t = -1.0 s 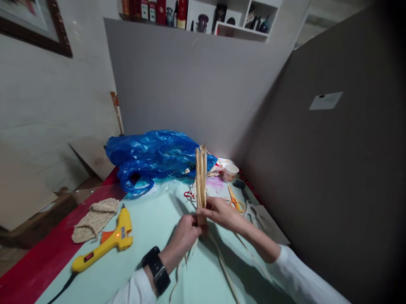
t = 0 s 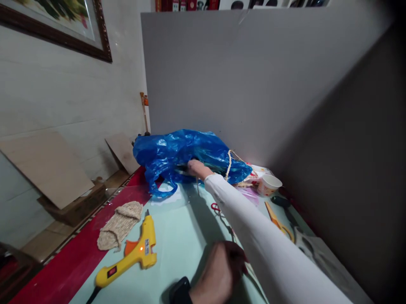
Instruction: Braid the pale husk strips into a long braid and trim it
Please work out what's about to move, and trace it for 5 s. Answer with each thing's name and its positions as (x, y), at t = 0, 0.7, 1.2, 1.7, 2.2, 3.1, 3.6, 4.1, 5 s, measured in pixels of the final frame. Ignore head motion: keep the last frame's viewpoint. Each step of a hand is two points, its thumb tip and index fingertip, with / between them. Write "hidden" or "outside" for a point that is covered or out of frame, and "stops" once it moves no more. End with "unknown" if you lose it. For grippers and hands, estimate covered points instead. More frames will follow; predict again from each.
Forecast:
pale husk braid: (231, 231) (238, 238) (242, 238) (241, 236) (242, 239) (241, 238) (242, 238) (242, 238) (245, 241)
single pale husk strip: hidden (337, 277) (306, 256) (303, 282) (291, 243) (278, 249) (261, 281) (307, 281) (263, 255)
left hand: (243, 262)/(257, 269) (251, 261)/(249, 259) (250, 259)/(248, 256) (249, 257)/(242, 253) (250, 258)/(246, 260) (249, 256)/(244, 255) (248, 257)/(248, 253) (250, 255)/(249, 255) (251, 260)/(251, 253)
right hand: (182, 171)/(184, 166) (310, 244)/(288, 233) (310, 273)/(283, 247) (308, 276)/(281, 265) (298, 264)/(290, 263) (273, 260)/(270, 259) (251, 281)/outside (293, 258)/(280, 273) (270, 260)/(269, 276)

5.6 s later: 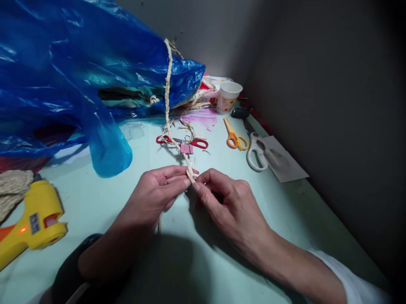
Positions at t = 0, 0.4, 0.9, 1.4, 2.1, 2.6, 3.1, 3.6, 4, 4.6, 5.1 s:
single pale husk strip: (192, 178) (193, 181) (190, 200) (216, 248) outside (227, 257) (255, 242) (254, 248) hidden hidden hidden
left hand: (197, 178)/(198, 172) (197, 177)/(197, 173) (193, 177)/(197, 178) (193, 174)/(199, 171) (194, 180)/(200, 178) (196, 186)/(197, 173) (196, 185)/(197, 172) (196, 183)/(194, 170) (195, 184)/(191, 170) (187, 186)/(190, 176) (176, 190)/(182, 175)
right hand: (195, 184)/(196, 196) (196, 184)/(198, 196) (214, 243)/(204, 244) (201, 173)/(198, 187) (197, 209)/(190, 210) (191, 172)/(184, 171) (180, 182)/(189, 198) (184, 187)/(187, 195) (187, 184)/(189, 201) (193, 194)/(193, 199) (188, 185)/(188, 199)

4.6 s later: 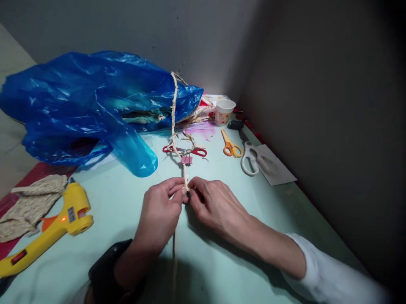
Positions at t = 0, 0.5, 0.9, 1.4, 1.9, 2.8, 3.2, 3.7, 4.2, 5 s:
left hand: (188, 187)/(191, 180) (179, 190)/(184, 178) (179, 193)/(181, 200) (188, 214)/(194, 205) (197, 194)/(193, 196) (192, 188)/(184, 203) (193, 189)/(183, 203) (189, 195)/(185, 204) (184, 198)/(187, 210) (185, 185)/(184, 180)
right hand: (193, 193)/(193, 198) (188, 186)/(189, 198) (189, 189)/(191, 200) (187, 189)/(189, 202) (191, 184)/(189, 199) (205, 201)/(201, 202) (195, 211)/(192, 208) (188, 189)/(192, 204) (193, 192)/(198, 208) (189, 191)/(191, 207)

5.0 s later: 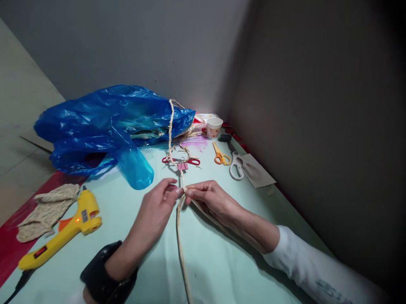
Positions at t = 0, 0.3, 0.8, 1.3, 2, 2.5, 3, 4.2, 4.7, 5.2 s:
left hand: (181, 186)/(180, 184) (188, 194)/(190, 200) (187, 193)/(185, 207) (186, 195)/(179, 207) (185, 201)/(184, 208) (180, 199)/(181, 214) (186, 211)/(188, 207) (184, 198)/(177, 209) (186, 199)/(180, 208) (185, 204)/(183, 209)
right hand: (184, 191)/(186, 204) (189, 194)/(188, 207) (197, 200)/(195, 205) (196, 211)/(189, 211) (187, 194)/(186, 207) (188, 197)/(192, 211) (186, 197)/(186, 211) (192, 204)/(194, 211) (186, 224)/(183, 222) (184, 199)/(187, 210)

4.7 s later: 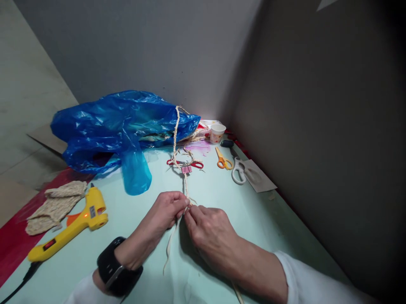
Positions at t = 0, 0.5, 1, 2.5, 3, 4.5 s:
left hand: (191, 200)/(185, 208) (190, 204)/(187, 209) (189, 204)/(184, 219) (191, 202)/(186, 210) (193, 205)/(188, 211) (192, 218)/(192, 225)
right hand: (190, 224)/(186, 223) (189, 199)/(191, 211) (192, 201)/(192, 216) (198, 207)/(198, 212) (195, 225)/(188, 222) (192, 202)/(190, 214)

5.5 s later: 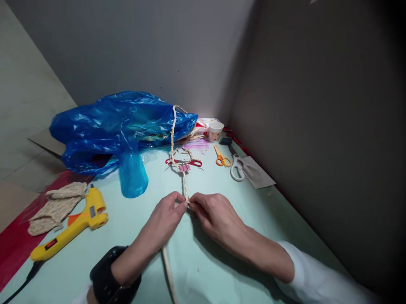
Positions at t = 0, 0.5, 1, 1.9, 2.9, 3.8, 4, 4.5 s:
left hand: (192, 201)/(187, 207) (189, 206)/(183, 213) (190, 206)/(189, 213) (190, 213)/(191, 229) (191, 201)/(189, 210) (190, 210)/(183, 215) (189, 208)/(183, 213) (193, 207)/(189, 214)
right hand: (195, 206)/(194, 216) (192, 222)/(187, 225) (194, 194)/(192, 198) (190, 203)/(199, 218) (189, 204)/(187, 218) (190, 221)/(188, 223) (187, 226)/(188, 232) (187, 207)/(191, 218)

